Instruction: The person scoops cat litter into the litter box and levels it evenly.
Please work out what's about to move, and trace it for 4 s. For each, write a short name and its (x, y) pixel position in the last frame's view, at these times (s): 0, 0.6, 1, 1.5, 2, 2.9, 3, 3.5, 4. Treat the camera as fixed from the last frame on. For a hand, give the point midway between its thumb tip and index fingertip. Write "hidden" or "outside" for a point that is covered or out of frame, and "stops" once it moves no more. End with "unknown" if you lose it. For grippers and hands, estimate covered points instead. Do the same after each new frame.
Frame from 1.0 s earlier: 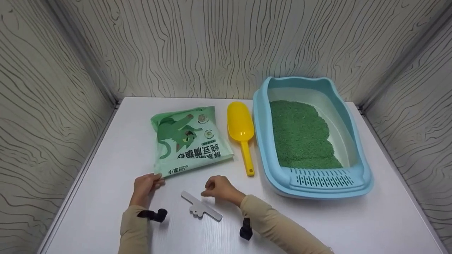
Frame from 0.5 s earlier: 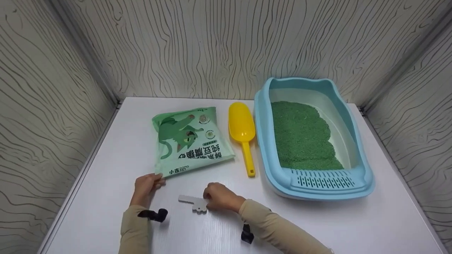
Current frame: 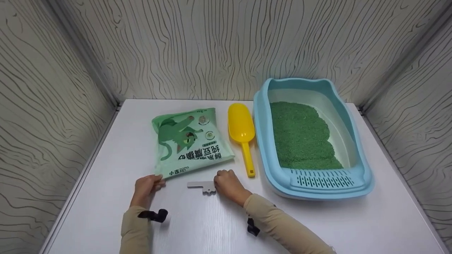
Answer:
silver metal bag clip: (208, 186) (207, 185) (206, 184) (206, 184) (201, 186) (200, 176) (200, 175) (199, 169) hidden
right hand: (222, 189) (216, 198) (216, 196) (215, 189) (212, 191) (208, 188) (207, 189) (204, 182) unknown

